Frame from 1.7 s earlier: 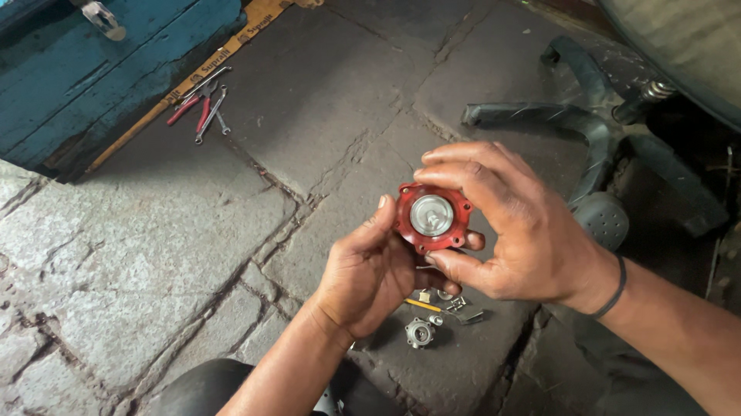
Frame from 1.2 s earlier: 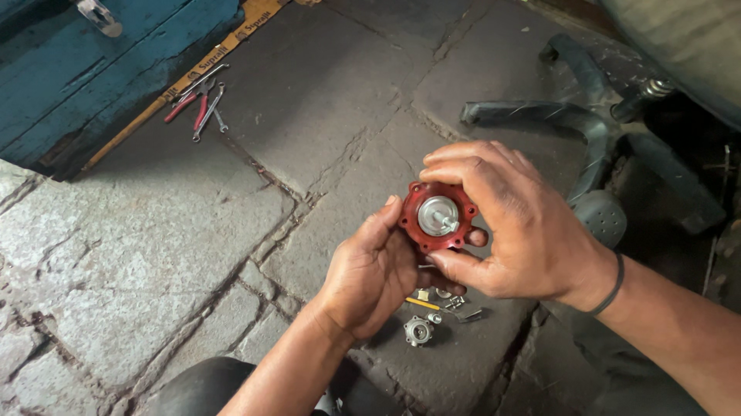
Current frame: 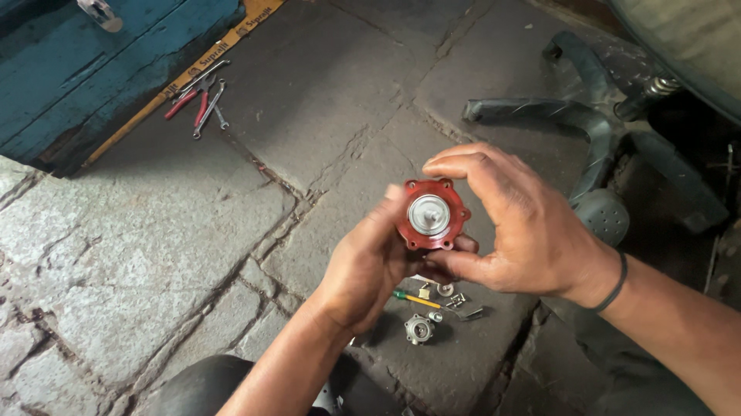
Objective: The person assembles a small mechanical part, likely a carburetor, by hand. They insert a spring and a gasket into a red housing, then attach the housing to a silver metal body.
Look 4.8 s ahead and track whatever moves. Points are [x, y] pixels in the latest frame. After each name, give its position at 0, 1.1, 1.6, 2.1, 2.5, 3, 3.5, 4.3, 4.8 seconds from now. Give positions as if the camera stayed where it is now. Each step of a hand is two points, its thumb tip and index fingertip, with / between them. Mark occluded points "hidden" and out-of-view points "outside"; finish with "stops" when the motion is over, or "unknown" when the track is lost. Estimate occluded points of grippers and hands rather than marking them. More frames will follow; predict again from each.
red diaphragm with metal stem: [431, 215] [423, 223] [416, 204] [421, 194] [418, 189] [426, 196] [432, 198] [487, 229] [519, 240]
left hand: [389, 186]/[455, 211] [402, 191]/[400, 206] [404, 199]/[400, 199] [411, 211]/[413, 202] [408, 207]/[408, 187] [407, 206]/[409, 197] [412, 205]/[412, 198] [450, 221]/[465, 229] [447, 243]/[449, 263]
right hand: [434, 262]/[431, 170] [446, 197]/[438, 208] [449, 195]/[436, 196] [455, 190]/[441, 188] [454, 193]/[444, 187] [462, 193]/[451, 191] [464, 199]/[457, 191] [498, 265]/[486, 216] [509, 259]/[527, 231]

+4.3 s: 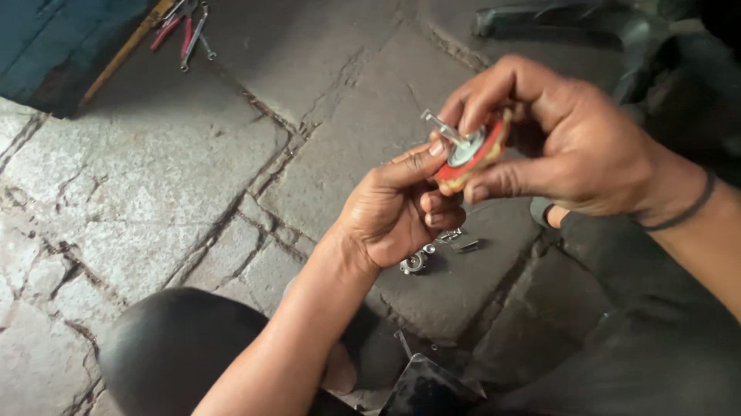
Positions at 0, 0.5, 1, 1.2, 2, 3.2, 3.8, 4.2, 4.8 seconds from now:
red diaphragm with metal stem: [472, 151] [512, 163] [490, 158] [483, 160] [451, 167] [463, 183] [448, 208] [445, 177] [427, 169]
metal coil spring: [428, 248] hidden hidden hidden hidden [394, 163] [416, 180] [409, 166] [398, 169]
left hand: [434, 145]/[451, 154] [449, 175]/[450, 196] [421, 254]/[420, 232] [427, 255]/[430, 234] [435, 254]/[433, 249] [380, 158]/[387, 164] [372, 158]/[398, 163] [372, 169]/[383, 154] [405, 182]/[390, 145]
right hand: [477, 192]/[466, 134] [499, 186]/[522, 153] [475, 184]/[501, 151] [472, 185]/[489, 154] [446, 186]/[455, 161] [478, 183]/[470, 169] [466, 215]/[456, 197] [461, 175]/[429, 130] [443, 143]/[396, 148]

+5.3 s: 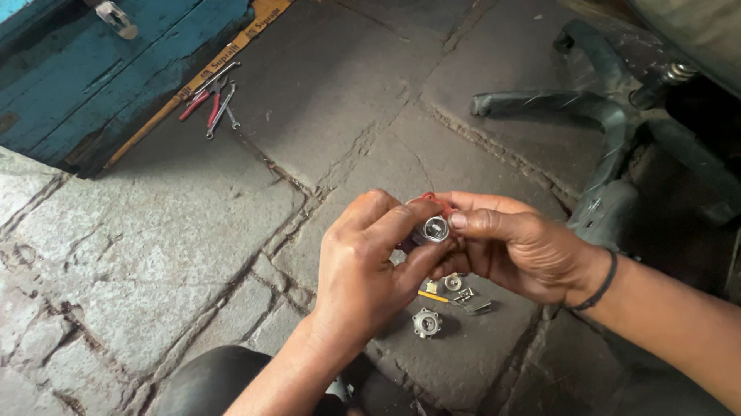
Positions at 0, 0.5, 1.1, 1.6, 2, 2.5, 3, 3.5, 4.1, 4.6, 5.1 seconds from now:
left hand: [439, 243]/[437, 208] [441, 251]/[408, 176] [434, 226]/[418, 203] [426, 228]/[415, 212] [426, 223]/[419, 206] [425, 224]/[419, 204] [423, 228]/[418, 206] [419, 224]/[418, 209] [420, 222]/[418, 209] [424, 225]/[420, 202] [422, 220]/[419, 209]
right hand: [456, 211]/[410, 208] [460, 216]/[419, 200] [464, 215]/[425, 187] [457, 210]/[423, 195] stops

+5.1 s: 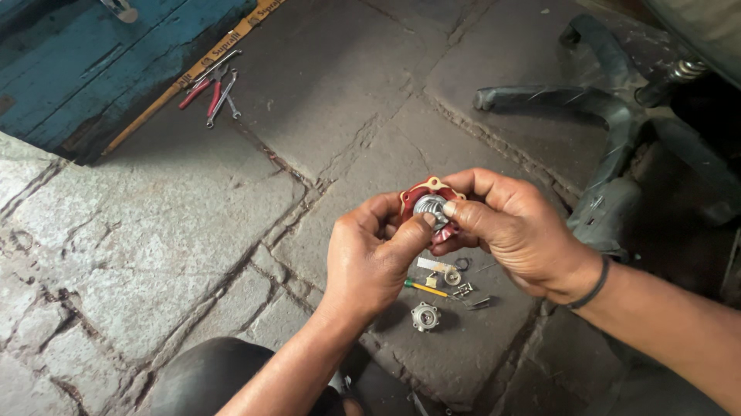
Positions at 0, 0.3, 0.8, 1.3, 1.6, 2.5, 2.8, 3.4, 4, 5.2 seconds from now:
red diaphragm with metal stem: [432, 209] [434, 202] [433, 202] [433, 214] [441, 227] [426, 223] [421, 224] [416, 219] [417, 216] [479, 228]
metal coil spring: [435, 213] [441, 207] [440, 211] [440, 216] [453, 233] [424, 235] [422, 231] [422, 223] [426, 221] [487, 224]
left hand: [428, 216]/[424, 205] [429, 218]/[427, 192] [437, 220]/[427, 196] [404, 204]/[425, 211] [416, 209]/[430, 217] [399, 199]/[409, 207] [395, 195]/[404, 202] [391, 192]/[398, 200] [398, 194]/[402, 196] [457, 199]/[457, 196]
right hand: [453, 203]/[431, 192] [466, 198]/[435, 179] [465, 204]/[434, 177] [469, 189]/[433, 192] [458, 193]/[443, 209] [469, 206]/[431, 200] [459, 233]/[432, 197] [455, 222]/[448, 208] [462, 207]/[440, 205] [497, 154]/[412, 200]

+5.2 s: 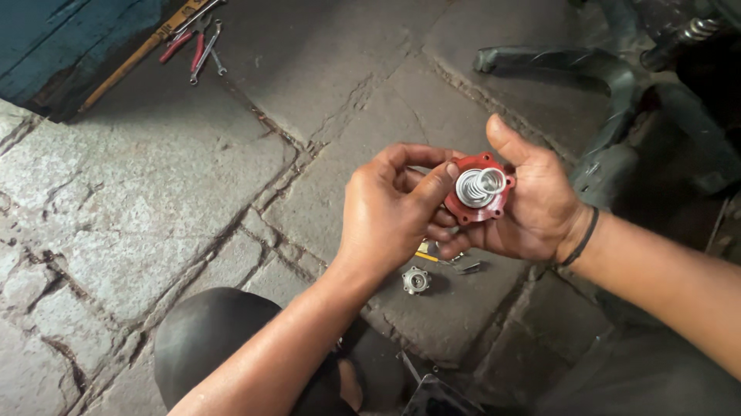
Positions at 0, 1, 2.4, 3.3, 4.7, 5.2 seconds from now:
red diaphragm with metal stem: [477, 188] [498, 201] [501, 143] [495, 147] [470, 174] [482, 191]
metal coil spring: [485, 184] [502, 216] [494, 148] [486, 152] [460, 186] [473, 193]
silver pump body with lever: [367, 276] [367, 276] [367, 276] [367, 276] [374, 314] [368, 199]
left hand: [455, 157]/[454, 155] [363, 283]/[356, 256] outside outside [380, 302]/[363, 306] [358, 180]/[375, 183]
right hand: [499, 109]/[407, 159] [518, 144]/[430, 192] [542, 70]/[444, 121] [532, 73]/[438, 126] [489, 120]/[439, 170] [503, 130]/[436, 175]

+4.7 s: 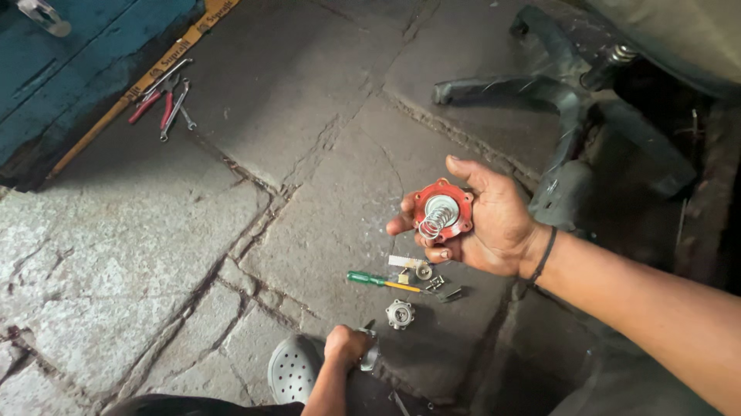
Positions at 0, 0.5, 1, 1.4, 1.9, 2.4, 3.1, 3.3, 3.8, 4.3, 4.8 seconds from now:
red diaphragm with metal stem: [442, 210] [455, 225] [459, 215] [431, 207] [414, 215] [403, 208] [393, 207] [386, 203] [380, 209] [383, 212] [388, 208]
metal coil spring: [434, 222] [447, 228] [443, 202] [414, 209] [390, 219] [379, 215] [362, 213] [353, 213] [344, 222] stops
silver pump body with lever: [368, 349] [349, 239] [344, 237] [313, 221] [336, 203] [335, 199] [328, 204] [329, 208] [321, 215] stops
left hand: [373, 335]/[356, 341] [338, 219]/[355, 220] [315, 202]/[362, 186] [295, 197]/[360, 159] [308, 197]/[351, 160] [314, 202]/[335, 161] [301, 198]/[325, 166] [295, 195]/[333, 165] [290, 197]/[343, 164] [295, 195]/[341, 162] [300, 199]/[356, 163]
right hand: [453, 158]/[412, 208] [468, 167]/[410, 213] [479, 157]/[413, 187] [442, 163]/[385, 183] [424, 176]/[379, 194] [421, 171]/[372, 180] [407, 243]/[368, 166] [400, 238]/[367, 170] [403, 223]/[361, 170] [402, 229]/[365, 176] [399, 248]/[380, 166]

